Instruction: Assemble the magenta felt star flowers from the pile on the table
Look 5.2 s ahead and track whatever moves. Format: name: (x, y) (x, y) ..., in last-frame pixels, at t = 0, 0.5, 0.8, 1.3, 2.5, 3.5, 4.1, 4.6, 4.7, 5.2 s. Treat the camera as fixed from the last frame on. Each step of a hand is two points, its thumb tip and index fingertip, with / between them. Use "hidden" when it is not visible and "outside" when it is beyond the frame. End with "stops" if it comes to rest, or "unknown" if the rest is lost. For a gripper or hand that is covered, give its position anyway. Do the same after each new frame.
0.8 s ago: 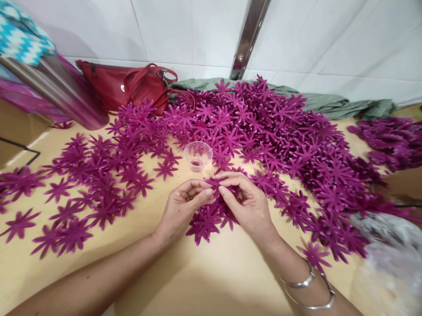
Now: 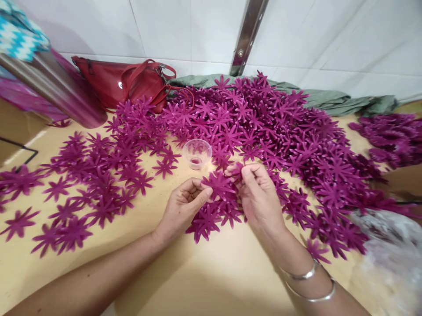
stack of magenta felt flowers: (218, 185) (214, 185) (214, 182) (209, 183) (211, 184) (244, 168) (238, 169) (219, 184) (218, 184) (213, 186)
left hand: (216, 189)/(209, 194) (214, 189)/(205, 191) (213, 189)/(211, 186) (211, 187)/(206, 194) (211, 188)/(205, 194) (209, 185)/(207, 188) (216, 194)/(211, 180) (211, 190)/(214, 187) (211, 189)/(213, 188) (207, 183)/(207, 182)
right hand: (243, 168)/(243, 175) (218, 186)/(219, 182) (218, 188)/(214, 189) (215, 190)/(210, 190) (211, 193)/(212, 189) (248, 166)/(248, 170) (238, 168)/(237, 166) (212, 192)/(219, 198) (212, 192)/(224, 202) (222, 187)/(220, 178)

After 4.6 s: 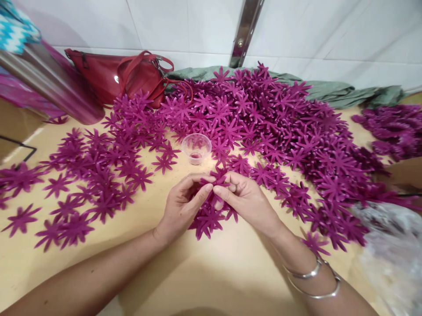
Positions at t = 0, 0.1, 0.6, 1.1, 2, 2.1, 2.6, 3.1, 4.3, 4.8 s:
stack of magenta felt flowers: (218, 178) (218, 178) (213, 180) (235, 166) (215, 176) (215, 176) (216, 179) (217, 180) (228, 177) (231, 169)
left hand: (211, 185)/(214, 181) (211, 183)/(213, 182) (206, 177)/(207, 177) (203, 177)/(205, 177) (215, 187)/(213, 182) (214, 186)/(213, 183) (215, 190)/(216, 180) (214, 189)/(217, 183) (207, 179)/(204, 182) (218, 194)/(208, 186)
right hand: (212, 186)/(219, 192) (212, 186)/(224, 196) (221, 181)/(220, 173) (240, 166)/(243, 167) (217, 183)/(218, 188) (216, 183)/(220, 188) (215, 185)/(225, 193) (219, 184)/(219, 189) (230, 170)/(228, 177) (241, 162)/(246, 166)

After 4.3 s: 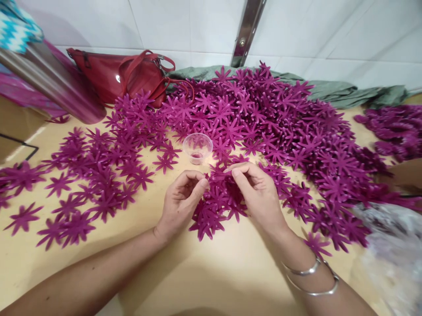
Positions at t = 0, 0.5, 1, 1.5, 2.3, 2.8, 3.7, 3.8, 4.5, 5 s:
small heap of magenta felt flowers: (212, 212) (212, 212) (212, 212) (212, 212) (212, 212) (212, 212) (217, 195) (215, 194) (198, 207) (196, 206)
stack of magenta felt flowers: (229, 176) (233, 169) (218, 177) (217, 179) (222, 174) (235, 171) hidden hidden hidden hidden
left hand: (208, 179)/(205, 182) (219, 194)/(210, 185) (212, 184)/(212, 185) (215, 190)/(213, 176) (211, 185)/(210, 185) (209, 182)/(205, 180) (234, 223)/(240, 190) (232, 221)/(239, 195) (248, 251)/(250, 220) (238, 236)/(248, 220)
right hand: (232, 170)/(229, 177) (242, 162)/(247, 166) (222, 178)/(228, 174) (217, 183)/(227, 180) (237, 165)/(248, 163) (243, 160)/(247, 160) (256, 156)/(253, 153) (251, 157)/(248, 156) (252, 183)/(238, 174) (244, 187)/(234, 182)

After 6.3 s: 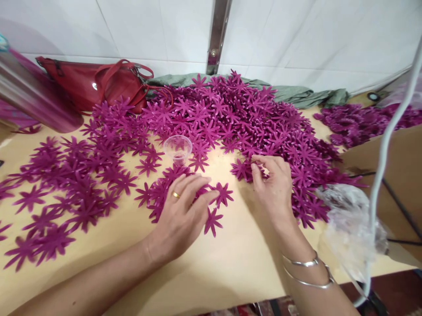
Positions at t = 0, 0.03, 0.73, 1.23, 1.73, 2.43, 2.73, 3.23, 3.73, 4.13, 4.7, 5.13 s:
small heap of magenta felt flowers: (166, 191) (166, 193) (114, 189) (121, 199) (124, 196) stops
layered bunch of magenta felt flowers: (243, 169) (243, 169) (243, 169) (230, 182) (214, 190) (200, 189) (199, 186) (213, 183) (226, 184) (219, 191) (209, 200) (227, 191)
left hand: (204, 203)/(218, 194) (210, 210)/(224, 199) (169, 184)/(170, 180) (169, 192)/(183, 188) (211, 184)/(217, 182) (199, 183)/(205, 186) (199, 177)/(205, 174) (192, 169)/(214, 177) (191, 172)/(211, 177) (207, 189)/(216, 180) (208, 189)/(207, 177) (194, 179)/(208, 182)
right hand: (253, 164)/(250, 158) (248, 166)/(248, 158) (253, 164)/(250, 169) (239, 169)/(237, 174) (217, 185)/(212, 183) (201, 184)/(201, 172) (189, 197)/(190, 170) (204, 183)/(201, 177) (227, 168)/(228, 188) (214, 183)/(207, 183) (194, 203)/(193, 171) (218, 180)/(207, 170)

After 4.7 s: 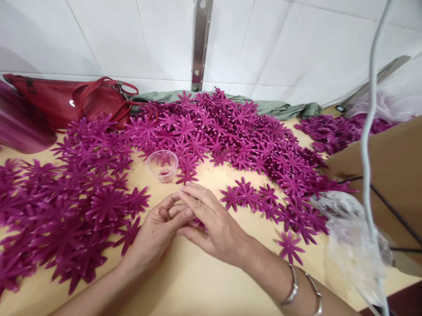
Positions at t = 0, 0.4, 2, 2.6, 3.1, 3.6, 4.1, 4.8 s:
layered bunch of magenta felt flowers: (199, 223) (219, 209) (192, 201) (191, 202) (187, 194) (189, 202) (192, 205) (191, 208)
left hand: (196, 210)/(196, 195) (181, 199)/(197, 201) (184, 200)/(183, 195) (187, 202)/(186, 203) (185, 201)/(188, 199) (188, 204)/(191, 209) (184, 201)/(183, 210) (190, 206)/(186, 208)
right hand: (180, 230)/(177, 191) (207, 198)/(194, 188) (201, 197)/(197, 186) (196, 200)/(193, 195) (191, 211)/(188, 204) (196, 203)/(194, 204) (199, 198)/(201, 205) (195, 202)/(198, 212)

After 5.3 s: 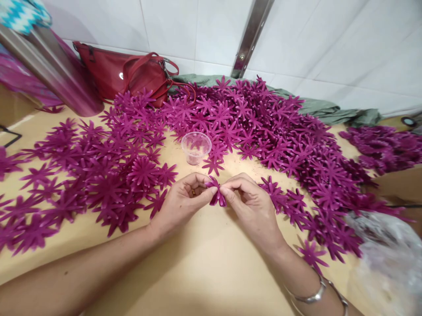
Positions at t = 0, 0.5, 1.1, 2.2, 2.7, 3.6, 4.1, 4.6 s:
layered bunch of magenta felt flowers: (218, 191) (214, 195) (214, 195) (206, 181) (214, 188) (218, 183) (232, 183) (238, 175)
left hand: (220, 189)/(214, 189) (216, 191)/(212, 189) (217, 188)/(213, 190) (199, 178)/(199, 178) (216, 188)/(211, 187) (213, 180)/(208, 182) (206, 175)/(203, 179) (205, 175)/(203, 178)
right hand: (222, 187)/(221, 195) (220, 189)/(219, 197) (219, 190)/(218, 199) (234, 178)/(229, 181) (218, 191)/(219, 187) (227, 186)/(235, 187) (230, 178)/(234, 186) (235, 176)/(229, 180)

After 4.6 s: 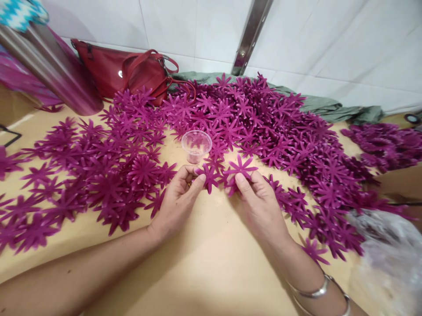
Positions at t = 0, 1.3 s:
layered bunch of magenta felt flowers: (239, 173) (229, 176)
magenta felt star flower: (209, 177) (202, 170)
left hand: (206, 174)/(204, 176) (198, 169)/(199, 175)
right hand: (236, 175)/(230, 178) (235, 175)/(231, 169)

